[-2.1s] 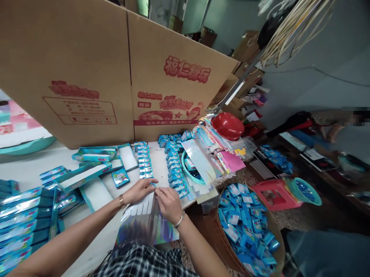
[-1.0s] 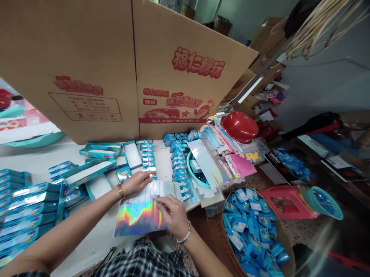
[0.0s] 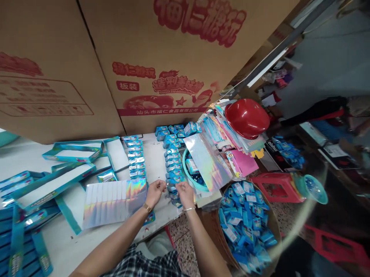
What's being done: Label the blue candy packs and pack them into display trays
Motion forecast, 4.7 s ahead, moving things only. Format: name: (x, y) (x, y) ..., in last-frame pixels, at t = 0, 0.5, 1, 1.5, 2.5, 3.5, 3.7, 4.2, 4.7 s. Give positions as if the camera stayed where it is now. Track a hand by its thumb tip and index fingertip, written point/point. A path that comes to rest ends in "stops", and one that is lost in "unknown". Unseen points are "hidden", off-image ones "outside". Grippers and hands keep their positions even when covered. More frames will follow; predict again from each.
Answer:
holographic sticker strip: (171, 185) (172, 181) (171, 177) (171, 176) (171, 176) (175, 195) (174, 196) (175, 196) (172, 203)
left hand: (168, 182)/(166, 186) (169, 179)/(168, 182) (167, 175)/(169, 175) (168, 174)/(169, 172) (168, 175)/(168, 174) (178, 199)/(173, 202) (174, 195)/(172, 198) (174, 198)/(175, 197) (170, 205)/(175, 205)
right hand: (177, 184)/(179, 187) (173, 182)/(174, 182) (177, 174)/(176, 178) (177, 173)/(177, 175) (180, 174)/(180, 172) (181, 185)/(177, 183) (180, 189)/(180, 179) (179, 200)/(179, 196) (174, 199)/(173, 196)

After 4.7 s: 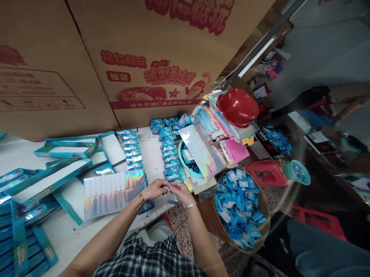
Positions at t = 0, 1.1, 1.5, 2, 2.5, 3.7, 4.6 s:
holographic sticker strip: (169, 190) (169, 172) (169, 171) (169, 171) (170, 167) (164, 141) hidden
left hand: (167, 191)/(172, 191) (166, 172)/(166, 166) (165, 172)/(168, 168) (162, 170)/(161, 168) (166, 169)/(168, 174) (161, 143)/(162, 146) (162, 147)/(161, 151)
right hand: (171, 186)/(170, 184) (174, 168)/(174, 170) (175, 168)/(174, 169) (180, 168)/(179, 165) (174, 155)/(173, 156) (169, 142)/(167, 132) (170, 143)/(167, 135)

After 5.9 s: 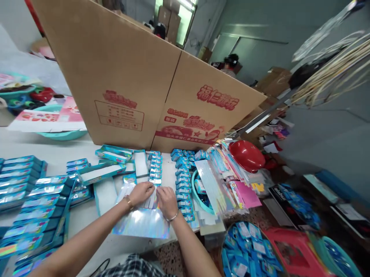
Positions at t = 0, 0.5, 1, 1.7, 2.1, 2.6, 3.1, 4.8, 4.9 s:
holographic sticker sheet: (142, 212) (143, 206) (146, 200) (136, 195) stops
holographic sticker strip: hidden hidden (162, 197) (178, 173) (183, 164) (184, 164) (184, 165) (185, 171) (185, 170)
left hand: (154, 187)/(153, 192) (160, 183)/(158, 188) (159, 177)/(156, 182) (178, 169)/(174, 175) (181, 162)/(181, 163) (182, 162)/(180, 157) (182, 164)/(180, 159) stops
right hand: (158, 193)/(155, 189) (163, 200)/(161, 188) (164, 202)/(161, 197) (183, 169)/(182, 173) (188, 163)/(187, 165) (189, 163)/(188, 164) (189, 163)/(191, 163) unknown

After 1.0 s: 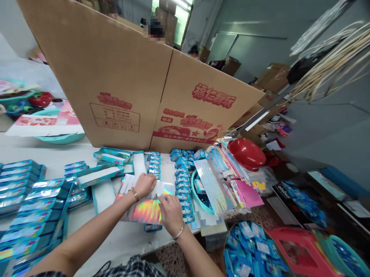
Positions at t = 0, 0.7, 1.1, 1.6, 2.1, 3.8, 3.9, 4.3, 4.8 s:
holographic sticker sheet: (145, 202) (134, 197) stops
holographic sticker strip: (159, 199) (176, 174) (182, 164) (183, 164) (183, 165) (185, 171) (185, 171) (183, 167) (181, 159)
left hand: (156, 179)/(154, 183) (175, 170)/(172, 176) (180, 163)/(180, 164) (181, 163)/(179, 157) (181, 164)/(179, 159) (184, 165)/(179, 160) (183, 163)/(177, 160) (182, 165)/(181, 171) (179, 158)/(179, 162)
right hand: (161, 204)/(158, 198) (181, 170)/(180, 173) (187, 163)/(186, 165) (188, 163)/(187, 164) (188, 163)/(190, 163) unknown

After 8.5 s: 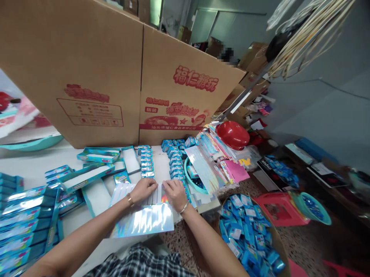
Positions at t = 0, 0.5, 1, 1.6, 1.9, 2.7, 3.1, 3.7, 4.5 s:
holographic sticker sheet: (142, 209) (142, 203) (138, 197) (135, 196) (134, 198) (128, 211) (127, 207) stops
holographic sticker strip: hidden hidden hidden hidden hidden (163, 186) (168, 167) (168, 157) (171, 153)
left hand: (156, 184)/(154, 191) (157, 178)/(155, 185) (151, 172)/(149, 178) (151, 171)/(149, 176) (152, 172)/(150, 178) (149, 174)/(151, 171) (168, 168)/(167, 173) (166, 155)/(166, 160) (170, 151)/(160, 145)
right hand: (165, 189)/(161, 183) (167, 191)/(162, 184) (163, 188)/(160, 186) (161, 182)/(156, 177) (162, 186)/(156, 180) (169, 178)/(165, 181) (171, 164)/(168, 167) (173, 155)/(172, 157) (175, 149)/(177, 148)

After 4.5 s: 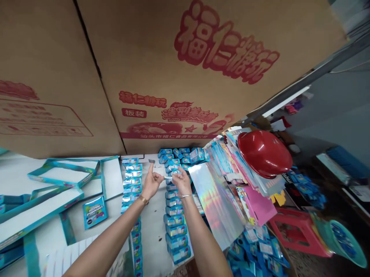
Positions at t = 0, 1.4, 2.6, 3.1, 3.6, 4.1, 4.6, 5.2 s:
holographic sticker strip: (168, 178) (170, 162) (160, 165) (159, 169) (162, 160) (163, 156) (163, 157) hidden
left hand: (165, 176)/(153, 162) (167, 160)/(161, 150) (155, 164)/(160, 172) (156, 165)/(158, 173) (160, 160)/(158, 163) (159, 156)/(159, 159) (160, 156)/(160, 159) (157, 160)/(158, 163)
right hand: (173, 173)/(177, 167) (176, 161)/(177, 153) (165, 162)/(164, 165) (162, 166)/(164, 169) (168, 156)/(168, 159) (168, 154)/(168, 157) (168, 155)/(167, 156) (174, 156)/(174, 149)

